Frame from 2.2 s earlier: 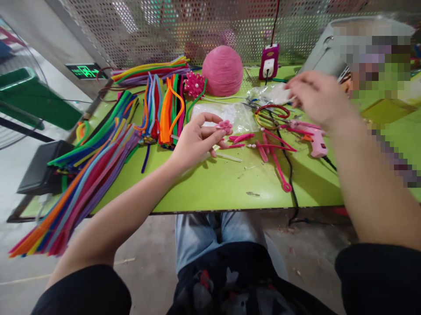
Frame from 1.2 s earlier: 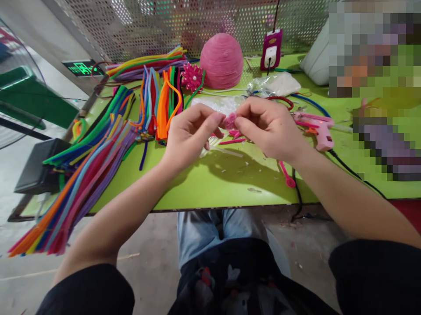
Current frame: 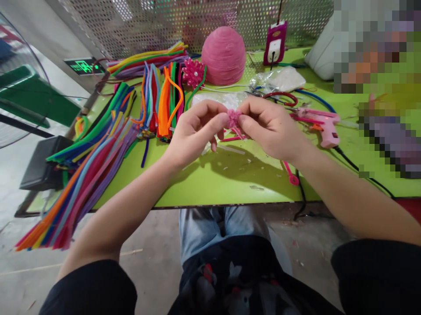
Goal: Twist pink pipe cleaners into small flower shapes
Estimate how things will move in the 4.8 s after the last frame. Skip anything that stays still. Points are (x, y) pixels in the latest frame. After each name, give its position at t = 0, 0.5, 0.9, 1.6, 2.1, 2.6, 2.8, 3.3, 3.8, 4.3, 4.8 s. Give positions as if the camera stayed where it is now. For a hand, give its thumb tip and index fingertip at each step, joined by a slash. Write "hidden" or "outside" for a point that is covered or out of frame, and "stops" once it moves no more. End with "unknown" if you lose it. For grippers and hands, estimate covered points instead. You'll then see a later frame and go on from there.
light pink pipe cleaner flower: (233, 117) (229, 119) (226, 117) (209, 94) (210, 94) (216, 109) (218, 111) (220, 110) (215, 102) (214, 105) (218, 109)
scissors with red and yellow handles: (279, 99) (279, 99) (279, 99) (262, 83) (289, 67) (245, 127) (238, 127) (234, 128) (230, 127) (226, 129) (228, 130)
left hand: (236, 113)/(227, 118) (236, 116)/(228, 117) (236, 119)/(224, 112) (206, 98)/(201, 93) (209, 101)/(200, 95) (217, 113)/(206, 105) (220, 118)/(211, 108) (220, 119)/(210, 107) (216, 104)/(215, 107) (213, 109)/(212, 121) (216, 119)/(215, 125)
right hand: (230, 116)/(241, 129) (229, 120)/(232, 126) (260, 89)/(251, 99) (266, 89)/(270, 86) (283, 80)/(294, 69) (250, 139)/(252, 133) (242, 139)/(246, 131) (236, 138)/(245, 138) (236, 139)/(246, 143) (234, 141)/(242, 145) (232, 141)/(242, 141)

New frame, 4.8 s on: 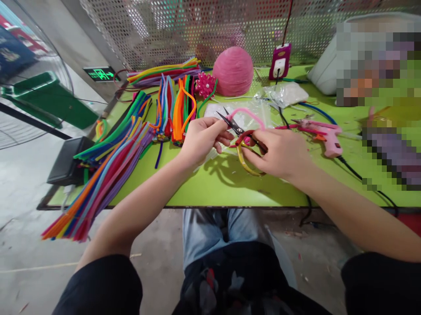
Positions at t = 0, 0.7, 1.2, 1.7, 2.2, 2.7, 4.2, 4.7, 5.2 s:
light pink pipe cleaner flower: (229, 118) (233, 123) (230, 114) (213, 129) (198, 141) (185, 152) (185, 152) (185, 152) hidden
scissors with red and yellow handles: (243, 137) (245, 144) (274, 98) (255, 103) stops
hot pink pipe cleaner: hidden hidden hidden hidden hidden hidden (190, 106) (244, 106) (260, 79)
left hand: (228, 127)/(227, 133) (227, 126)/(228, 132) (227, 119)/(222, 124) (178, 153)/(178, 154) (213, 138)/(212, 139) (193, 114)/(182, 102) (184, 118)/(177, 106) (217, 118)/(219, 77) (237, 98)/(229, 120)
right hand: (242, 147)/(250, 147) (245, 147)/(249, 150) (270, 110)/(267, 106) (278, 97)/(264, 97) (258, 122)/(250, 121) (262, 123)/(253, 127) (192, 102)/(197, 107) (266, 125)/(275, 131) (290, 83)/(289, 83)

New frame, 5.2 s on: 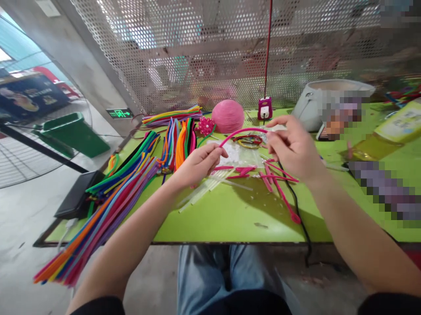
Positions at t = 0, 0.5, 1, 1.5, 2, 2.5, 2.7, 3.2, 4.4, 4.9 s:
hot pink pipe cleaner: (245, 130) (242, 147) (242, 163) (237, 174) (240, 185) (236, 166) (230, 161) (238, 169) (245, 178) (230, 158)
translucent glue stick: (237, 185) (237, 185) (237, 185) (247, 188) (257, 193) (266, 156) (250, 149) hidden (265, 187) (246, 150)
left hand: (228, 145)/(224, 158) (226, 155)/(229, 165) (218, 178)/(219, 173) (234, 182)/(237, 185) (238, 193)/(232, 197) (235, 167)/(234, 172) (227, 160)/(227, 163) (232, 173)/(230, 175) (239, 188)/(237, 190) (229, 159)/(221, 165)
right hand: (268, 133)/(268, 132) (254, 150)/(248, 147) (254, 161)/(248, 161) (245, 180)/(248, 183) (242, 180)/(243, 183) (239, 168)/(237, 170) (237, 172)/(233, 172) (241, 165)/(238, 166) (248, 175)/(245, 174) (240, 175)/(239, 179)

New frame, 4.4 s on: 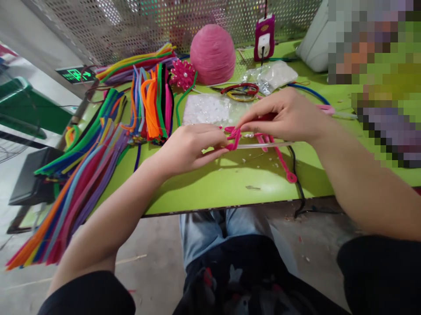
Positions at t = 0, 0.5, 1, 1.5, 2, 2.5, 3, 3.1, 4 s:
hot pink pipe cleaner: (235, 137) (213, 112) (237, 138) (216, 114) (235, 137) (220, 111) stops
translucent glue stick: (260, 145) (235, 96) (262, 142) (241, 100) (258, 138) (255, 101) (247, 96) stops
left hand: (227, 150)/(226, 153) (212, 113)/(203, 123) (230, 148)/(225, 151) (212, 120)/(202, 128) (223, 146)/(222, 149) (215, 118)/(204, 122) (211, 118)/(203, 124) stops
right hand: (238, 132)/(235, 132) (227, 132)/(228, 139) (240, 129)/(241, 130) (229, 129)/(229, 136) (239, 133)/(241, 134) (226, 124)/(227, 131) (240, 121)/(239, 128) (239, 121)/(237, 127) (236, 125)/(239, 129)

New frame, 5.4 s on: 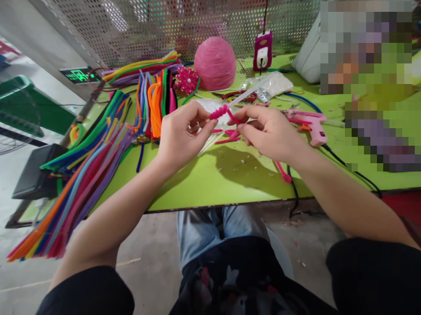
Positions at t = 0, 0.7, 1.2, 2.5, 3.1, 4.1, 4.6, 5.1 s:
hot pink pipe cleaner: (220, 112) (224, 122) (231, 120) (209, 97) (220, 110) (229, 120) (241, 135) (235, 126)
translucent glue stick: (242, 96) (258, 115) (269, 104) hidden hidden hidden hidden hidden
left hand: (212, 123)/(204, 127) (212, 124)/(210, 135) (220, 129)/(216, 121) (206, 102)/(205, 103) (219, 108)/(223, 109) (234, 124)/(231, 121) (235, 140)/(240, 137) (232, 129)/(234, 127)
right hand: (236, 124)/(228, 125) (225, 127)/(225, 137) (220, 127)/(217, 122) (248, 136)/(232, 127) (274, 79)/(263, 137) (236, 116)/(265, 136) (242, 117)/(257, 139) (237, 115)/(245, 129)

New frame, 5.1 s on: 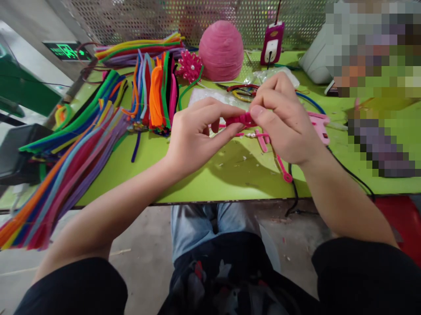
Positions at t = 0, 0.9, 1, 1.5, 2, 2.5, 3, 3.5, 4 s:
hot pink pipe cleaner: (245, 119) (240, 109) (239, 110) (216, 90) (216, 97) (210, 89) (213, 93) (218, 99) (215, 100)
left hand: (240, 122)/(243, 120) (236, 116)/(237, 114) (238, 117)/(236, 115) (221, 101)/(217, 102) (222, 104)/(217, 105) (215, 99)/(213, 101) (212, 103)/(214, 97) (225, 105)/(222, 105) (220, 102)/(219, 104)
right hand: (250, 106)/(255, 123) (257, 96)/(260, 106) (252, 99)/(256, 109) (248, 95)/(257, 102) (221, 114)/(227, 117) (228, 129)/(244, 129) (251, 138)/(257, 136) (223, 117)/(228, 130) (246, 107)/(241, 108)

